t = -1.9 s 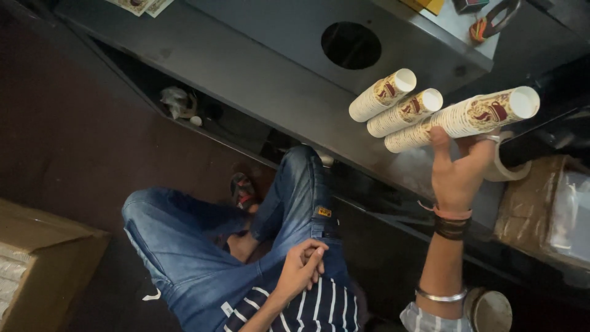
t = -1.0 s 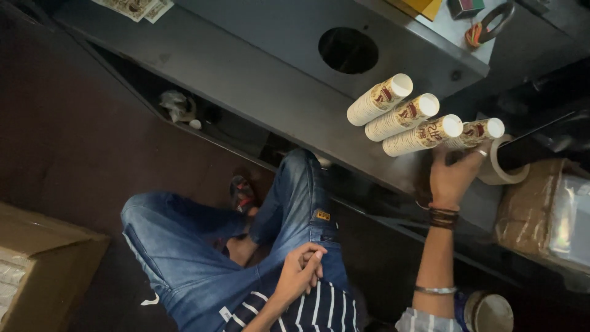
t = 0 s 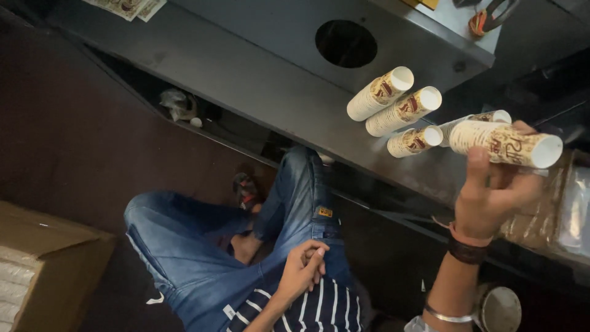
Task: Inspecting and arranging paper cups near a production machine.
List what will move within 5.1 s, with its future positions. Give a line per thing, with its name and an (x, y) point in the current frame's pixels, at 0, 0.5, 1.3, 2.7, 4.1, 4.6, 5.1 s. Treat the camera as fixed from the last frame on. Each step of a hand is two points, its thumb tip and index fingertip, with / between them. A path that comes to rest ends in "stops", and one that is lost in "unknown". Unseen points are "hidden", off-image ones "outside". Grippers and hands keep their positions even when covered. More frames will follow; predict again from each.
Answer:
stack of printed paper cups: (502, 145) (429, 152) (432, 148) (455, 128) stops
stack of printed paper cups: hidden hidden hidden hidden outside (485, 197) (466, 158)
right hand: (469, 150)/(510, 128) (413, 157)/(435, 152) (416, 150)/(448, 130) (397, 168)/(441, 140) outside (464, 213)/(513, 200) (445, 161)/(486, 155)

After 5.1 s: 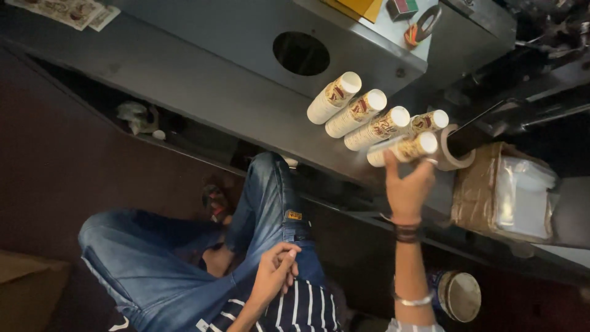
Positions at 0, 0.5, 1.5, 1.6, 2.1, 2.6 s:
stack of printed paper cups: (404, 149) (392, 142) (401, 148) (397, 148) (426, 146) (408, 171)
right hand: (388, 154)/(420, 146) (415, 147)/(445, 133) (383, 157)/(418, 139) (382, 155)/(419, 133) (408, 153)/(426, 146) (389, 172)/(407, 169)

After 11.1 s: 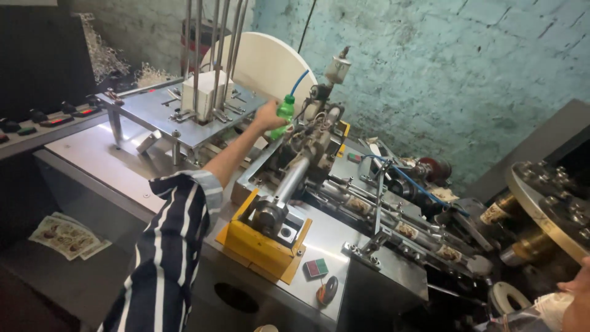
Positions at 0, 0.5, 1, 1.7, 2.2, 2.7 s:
green bottle with blue nozzle: (282, 116) (281, 99) (240, 127) (222, 147) (230, 143) (233, 144)
clear plastic bag: hidden (508, 321) outside outside outside outside
left hand: (287, 122)/(278, 103) (290, 101)/(275, 91) (257, 126)/(249, 112) (237, 153)/(226, 138) stops

